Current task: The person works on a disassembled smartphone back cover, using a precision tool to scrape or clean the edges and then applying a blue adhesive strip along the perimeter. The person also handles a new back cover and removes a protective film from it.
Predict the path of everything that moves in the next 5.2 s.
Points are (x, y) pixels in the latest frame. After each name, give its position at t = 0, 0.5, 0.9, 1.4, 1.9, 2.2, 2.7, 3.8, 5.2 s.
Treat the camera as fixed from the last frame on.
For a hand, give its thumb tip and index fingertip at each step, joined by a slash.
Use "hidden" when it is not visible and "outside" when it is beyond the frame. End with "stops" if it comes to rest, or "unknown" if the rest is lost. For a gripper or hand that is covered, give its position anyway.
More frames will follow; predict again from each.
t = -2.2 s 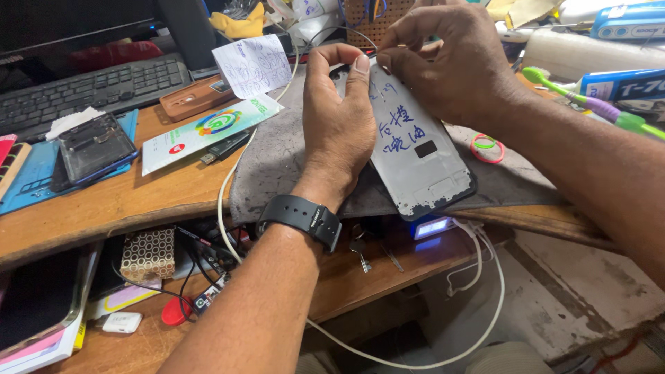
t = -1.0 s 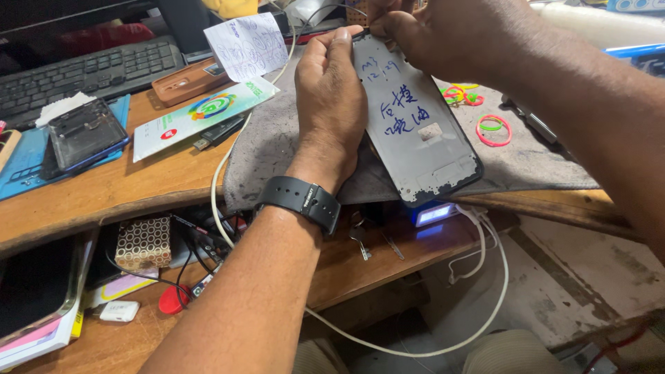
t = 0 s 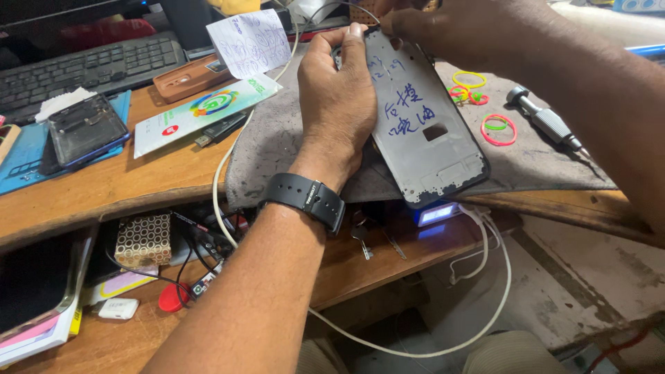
left hand: (357, 25)/(363, 38) (359, 25)/(363, 40) (359, 27)/(365, 41) (361, 28)/(366, 40) (363, 29)/(368, 40) (358, 28)/(368, 41) (340, 26)/(372, 30) (345, 27)/(372, 33) (361, 28)/(369, 41)
right hand: (392, 25)/(394, 25) (393, 27)/(392, 22) (384, 30)/(393, 19) (391, 32)/(395, 23) (381, 32)/(392, 21) (381, 26)/(383, 27) (393, 20)/(391, 22) (404, 20)/(390, 18) (403, 25)/(412, 23)

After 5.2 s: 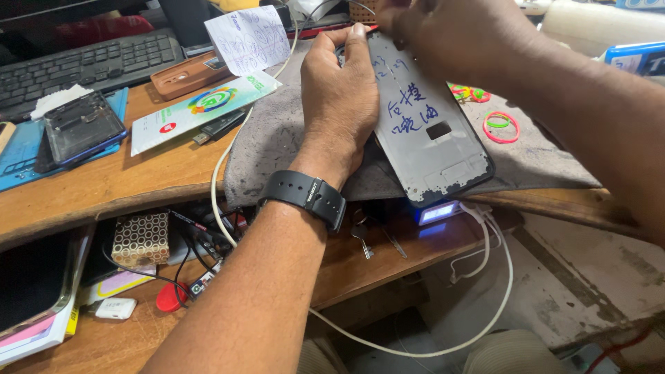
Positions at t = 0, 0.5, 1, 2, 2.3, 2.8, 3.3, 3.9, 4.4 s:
left hand: (361, 26)/(368, 39) (360, 28)/(365, 42) (360, 29)/(366, 42) (366, 33)/(374, 45) (364, 37)/(371, 47) (365, 36)/(373, 51) (365, 36)/(373, 51) (366, 41)/(372, 53) (359, 44)/(380, 54)
right hand: (402, 23)/(411, 22) (393, 20)/(388, 20) (382, 27)/(382, 26) (384, 31)/(386, 29) (399, 18)/(384, 28) (389, 31)/(385, 27) (385, 35)/(382, 39) (383, 42)/(383, 44) (390, 40)/(385, 40)

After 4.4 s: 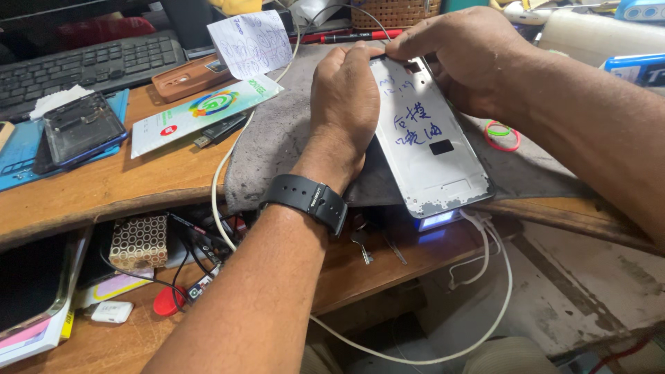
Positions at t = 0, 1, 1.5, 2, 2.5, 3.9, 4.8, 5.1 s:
silver phone frame with blue handwriting: (420, 133) (421, 137) (420, 138) (420, 137) (421, 138) (411, 133) (403, 125) (401, 133)
left hand: (364, 48)/(385, 59) (372, 61)/(378, 67) (372, 58)/(379, 67) (371, 58)/(379, 65) (373, 59)/(381, 66) (386, 76)/(358, 47) (368, 101)/(362, 90) (373, 109)/(378, 101)
right hand: (395, 45)/(391, 44) (407, 51)/(399, 47) (404, 52)/(398, 49) (401, 49)/(396, 52) (400, 56)/(401, 55) (452, 24)/(435, 22) (417, 191)/(438, 90) (409, 197)/(426, 101)

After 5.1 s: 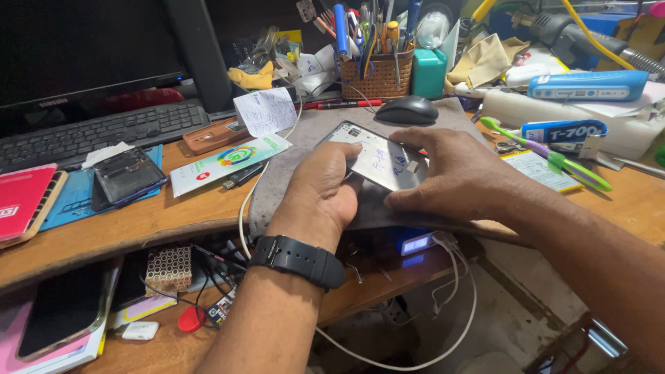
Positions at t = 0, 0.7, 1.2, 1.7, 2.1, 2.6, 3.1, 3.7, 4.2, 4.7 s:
silver phone frame with blue handwriting: (380, 161) (383, 161) (384, 170) (392, 172) (386, 173) (387, 174) (389, 173) (388, 175) (394, 172) (385, 172)
blue T-7000 glue tube: (563, 133) (563, 133) (552, 123) (515, 86) (402, 146) (388, 145) (396, 139) (395, 143) (441, 132) (426, 99)
small white glue cap: hidden hidden hidden (473, 49) (348, 139) (347, 144) (350, 141) (352, 143) (353, 141) (352, 136)
left hand: (359, 145)/(363, 140) (359, 148)/(354, 138) (350, 155)/(344, 142) (356, 147)/(313, 144) (321, 125)/(332, 128) (335, 135)/(347, 138) (333, 136)/(352, 135) (344, 139)/(352, 139) (341, 131)/(346, 141) (342, 138)/(344, 136)
right hand: (388, 203)/(396, 137) (391, 206)/(400, 135) (558, 130)/(556, 100) (511, 76)/(508, 64) (402, 138)/(398, 135) (385, 146)/(387, 134) (393, 146)/(395, 128) (396, 147)/(399, 127) (445, 132)/(446, 127) (395, 126)/(404, 109)

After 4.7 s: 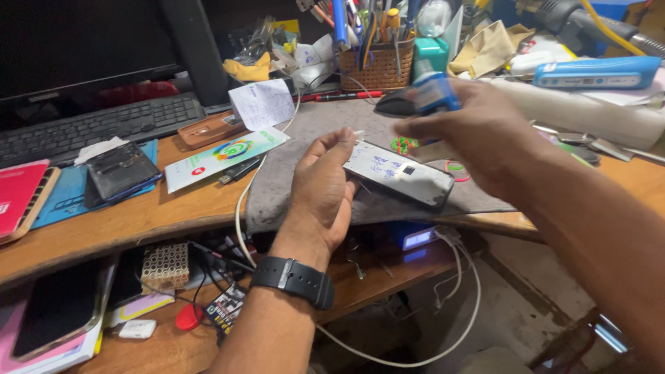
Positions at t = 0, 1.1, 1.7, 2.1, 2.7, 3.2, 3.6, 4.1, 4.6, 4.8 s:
blue T-7000 glue tube: (436, 97) (536, 156) (541, 158) (483, 107) (398, 100) (385, 111) stops
left hand: (348, 137)/(350, 135) (350, 152)/(346, 139) (352, 152)/(351, 143) (351, 152)/(346, 143) (352, 149)/(353, 140) stops
right hand: (402, 125)/(411, 107) (569, 124)/(505, 132) (579, 135)/(531, 135) (495, 112)/(483, 100) (406, 106)/(402, 86) (387, 116)/(389, 100) stops

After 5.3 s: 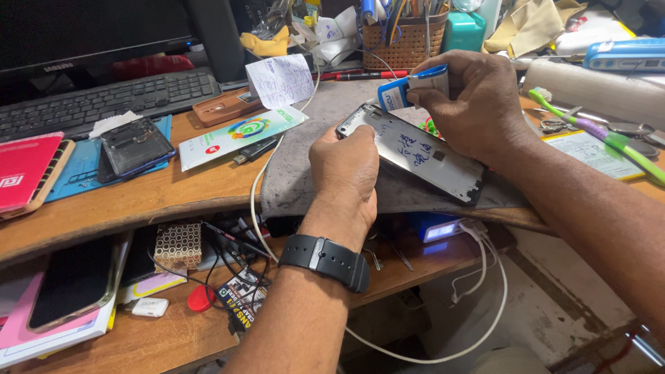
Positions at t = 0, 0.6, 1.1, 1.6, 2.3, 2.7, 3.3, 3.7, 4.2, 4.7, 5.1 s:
blue T-7000 glue tube: (414, 88) (416, 90) (418, 90) (420, 90) (422, 90) (424, 91) (431, 93) (434, 96) (440, 98) (448, 99) (454, 102)
left hand: (371, 130)/(373, 115) (371, 131)/(375, 118) (361, 117)/(372, 118) (327, 107)/(349, 108) (320, 109)/(344, 107) (320, 108)/(344, 109) (321, 109)/(344, 109) (315, 110)/(340, 108) stops
right hand: (412, 94)/(416, 81) (416, 93)/(420, 80) (419, 93)/(423, 82) (420, 93)/(424, 81) (422, 93)/(422, 85) (426, 93)/(426, 87) (432, 96)/(430, 86) (435, 98)/(434, 85) (440, 99)/(439, 87) (450, 101)/(448, 89) (455, 104)/(454, 91)

